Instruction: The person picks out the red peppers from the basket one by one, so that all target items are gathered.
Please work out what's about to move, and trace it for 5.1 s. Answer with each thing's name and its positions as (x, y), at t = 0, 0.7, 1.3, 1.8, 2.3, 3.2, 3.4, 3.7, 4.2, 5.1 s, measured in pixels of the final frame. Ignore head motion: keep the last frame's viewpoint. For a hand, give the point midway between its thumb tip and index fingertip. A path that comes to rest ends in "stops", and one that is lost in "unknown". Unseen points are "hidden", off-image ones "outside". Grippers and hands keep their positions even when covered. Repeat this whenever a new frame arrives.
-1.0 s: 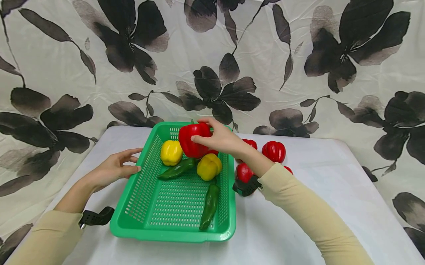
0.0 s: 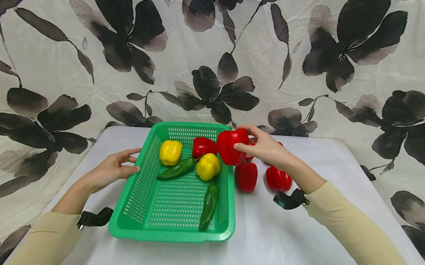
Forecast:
red bell pepper: (232, 146) (251, 170) (256, 188) (255, 204) (253, 211) (252, 214) stops
right hand: (229, 138) (250, 160) (253, 179) (253, 193) (250, 200) (251, 203) (250, 203) (250, 204) (252, 202) (253, 176)

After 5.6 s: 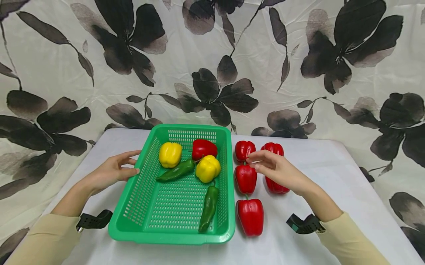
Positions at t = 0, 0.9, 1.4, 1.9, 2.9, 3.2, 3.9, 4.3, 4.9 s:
right hand: (245, 163) (221, 140) (202, 135) (193, 134) (193, 137) (194, 139) (193, 145) stops

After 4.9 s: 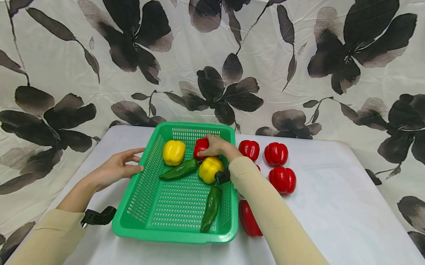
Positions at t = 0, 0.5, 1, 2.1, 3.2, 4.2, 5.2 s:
red bell pepper: (206, 149) (205, 147) (205, 140) (211, 136) (250, 149) (281, 182) (295, 210)
right hand: (196, 146) (195, 143) (195, 136) (202, 131) (242, 146) (273, 175) (287, 199)

